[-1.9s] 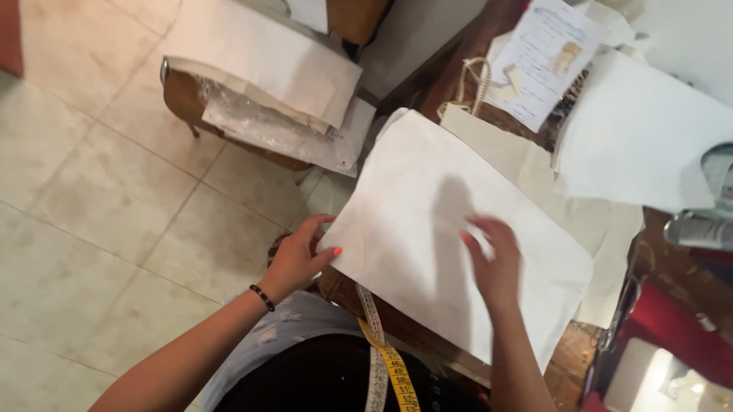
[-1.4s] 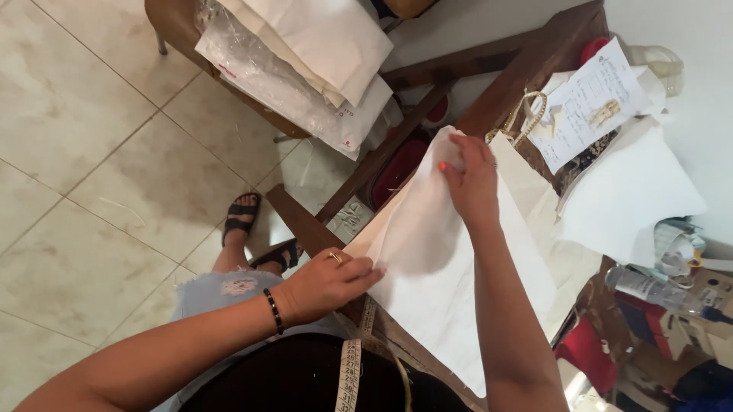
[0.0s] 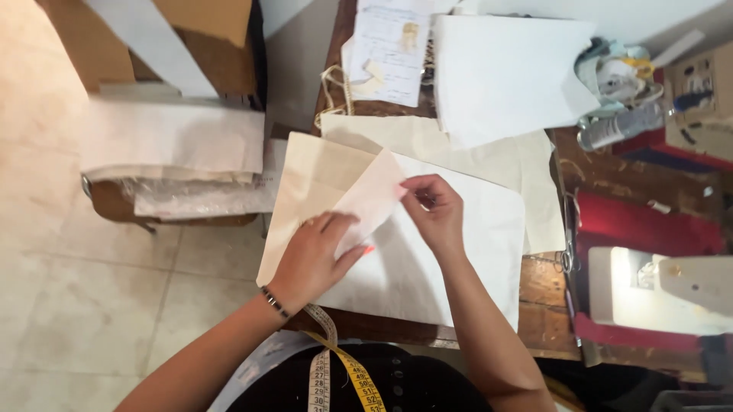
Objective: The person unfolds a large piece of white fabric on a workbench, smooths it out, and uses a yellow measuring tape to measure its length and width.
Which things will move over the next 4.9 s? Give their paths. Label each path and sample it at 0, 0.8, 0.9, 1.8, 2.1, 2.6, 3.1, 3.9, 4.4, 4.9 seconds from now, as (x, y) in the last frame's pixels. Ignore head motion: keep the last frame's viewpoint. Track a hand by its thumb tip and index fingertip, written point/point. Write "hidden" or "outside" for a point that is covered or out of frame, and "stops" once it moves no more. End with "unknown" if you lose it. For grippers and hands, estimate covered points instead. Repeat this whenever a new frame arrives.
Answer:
white-lined cream fabric panel with gold trim: (395, 235) (444, 255) (450, 256) (486, 279) (474, 278) (472, 277) (463, 277) (393, 235) (389, 230) (371, 228)
left hand: (364, 248)/(359, 219) (373, 190)/(376, 186) (373, 184)/(373, 171) (515, 230)/(499, 216) (483, 251)/(486, 255) (459, 313)/(469, 312) (451, 303)/(450, 299) (286, 184)/(280, 155) (269, 191)/(259, 170) (266, 276)/(261, 271)
right hand: (399, 193)/(406, 184) (364, 226)/(383, 189) (381, 218)/(397, 189) (508, 320)/(516, 312) (496, 346)/(503, 347) (472, 326)/(471, 323) (469, 322)/(461, 314) (467, 277)/(493, 254) (470, 273)/(496, 254) (464, 275)/(490, 257)

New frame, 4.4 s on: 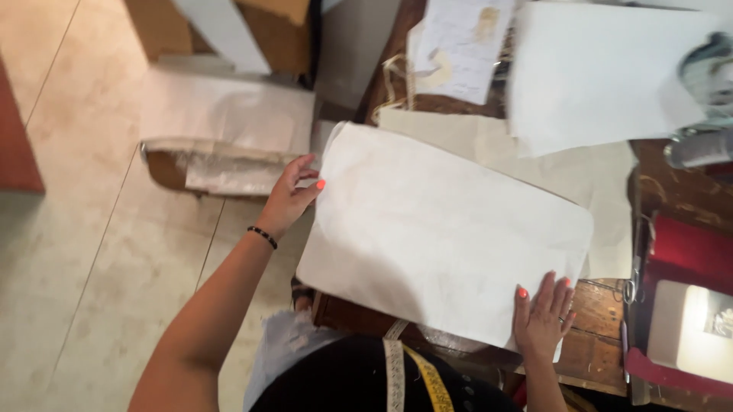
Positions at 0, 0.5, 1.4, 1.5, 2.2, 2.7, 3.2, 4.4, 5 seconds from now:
white-lined cream fabric panel with gold trim: (441, 235) (422, 230) (428, 233) (425, 236) (432, 246) (441, 244) (446, 250) (462, 254) (416, 236)
left hand: (322, 182)/(313, 157) (311, 268)/(306, 260) (316, 267)/(311, 249) (314, 266)/(311, 246) (328, 239)/(323, 238) (329, 233)/(323, 232) (340, 242)/(341, 224) (424, 245)/(426, 203) (381, 196)/(370, 160)
right hand: (522, 290)/(554, 273) (516, 291)/(547, 275) (549, 309)/(583, 309) (553, 310)/(575, 311) (583, 337)/(569, 341) (571, 341)/(562, 334) (573, 344)/(568, 336) (500, 303)/(522, 280) (347, 314)/(344, 277)

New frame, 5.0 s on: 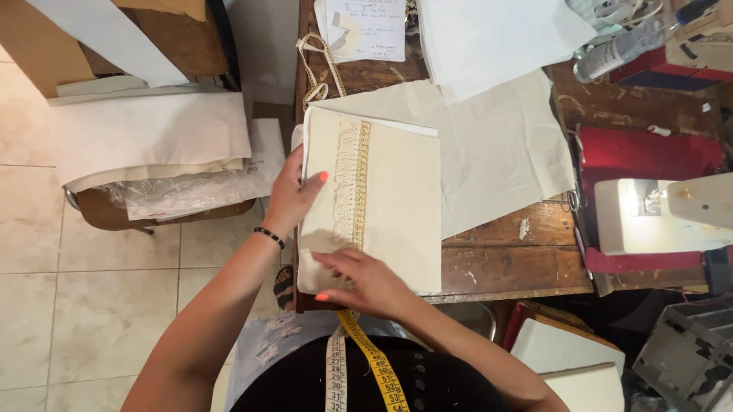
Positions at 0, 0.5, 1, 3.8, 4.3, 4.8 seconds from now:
white-lined cream fabric panel with gold trim: (370, 200) (373, 207) (390, 206) outside hidden hidden
left hand: (327, 171)/(306, 139) (319, 211)/(295, 192) (335, 209)/(315, 189) outside outside outside
right hand: (324, 292)/(311, 258) (437, 231)/(447, 218) (443, 218)/(445, 189) unknown

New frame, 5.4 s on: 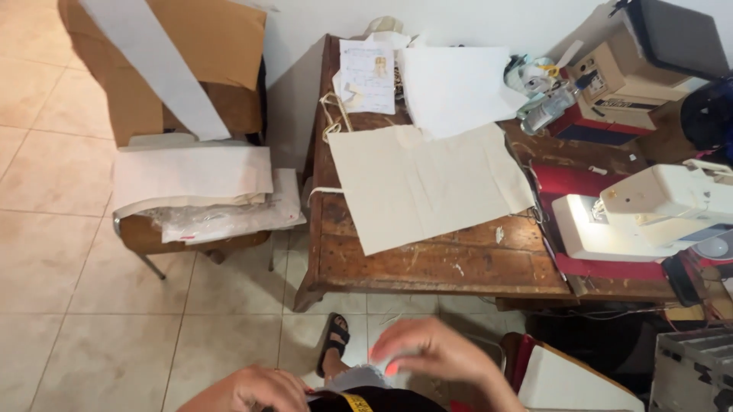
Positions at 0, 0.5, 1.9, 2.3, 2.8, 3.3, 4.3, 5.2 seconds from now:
large white interfacing sheet: (192, 174) (192, 174) (192, 174) (190, 170) (174, 133) (33, 117) outside (100, 65)
cream canvas rectangle: (426, 185) (421, 189) (411, 205) stops
left hand: outside (395, 261)/(395, 223) (196, 215)/(216, 211) (196, 207)/(205, 203) (214, 144)/(208, 126) (17, 55)/(17, 71) outside (36, 65)/(21, 1)
right hand: (386, 371)/(373, 363) (467, 210)/(487, 194) (254, 176)/(258, 173) (254, 185)/(277, 185) (195, 150)/(198, 149) (227, 181)/(236, 181) (79, 139)/(60, 133) (139, 43)/(143, 45)

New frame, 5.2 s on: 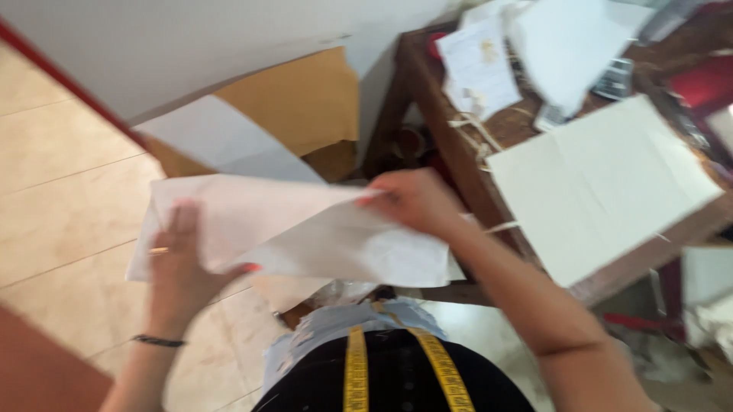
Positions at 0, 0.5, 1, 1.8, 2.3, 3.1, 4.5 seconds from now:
large white interfacing sheet: (292, 229) (307, 247) (612, 239) (666, 225) (603, 179) (644, 174) (642, 189)
left hand: (250, 268)/(191, 209) (226, 245)/(236, 221) unknown
right hand: (365, 204)/(364, 202) (467, 308)/(471, 302) outside outside (672, 118)/(672, 122) (715, 163)/(717, 165) (703, 166)/(697, 167)

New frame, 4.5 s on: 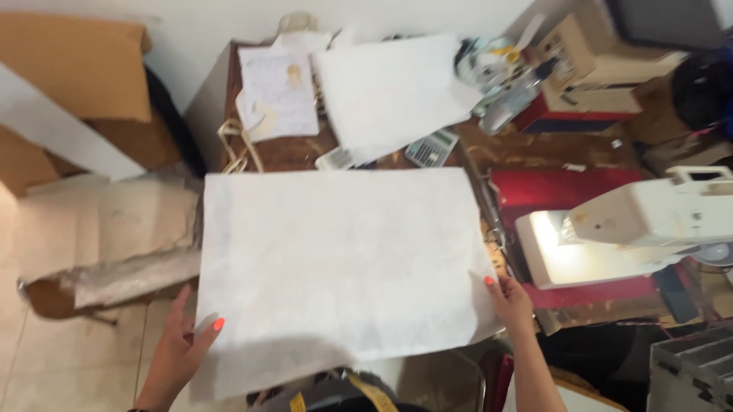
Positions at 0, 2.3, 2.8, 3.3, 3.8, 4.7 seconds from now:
large white interfacing sheet: (344, 269) outside (22, 207) outside hidden hidden
folded cream fabric pieces: (103, 223) (133, 241) (193, 244) (28, 288) outside outside
clear plastic bag: (135, 278) (135, 278) (135, 278) outside outside outside
small beige fabric cutouts: hidden hidden hidden (134, 204) (97, 209) (46, 234)
left hand: (219, 326)/(193, 291) outside (114, 217)/(109, 193) (2, 220)/(8, 224) outside outside
right hand: (489, 282)/(494, 283) (155, 246)/(172, 238) (166, 226)/(180, 220) (109, 232)/(118, 229) (113, 231)/(124, 223) (143, 235)/(155, 223)

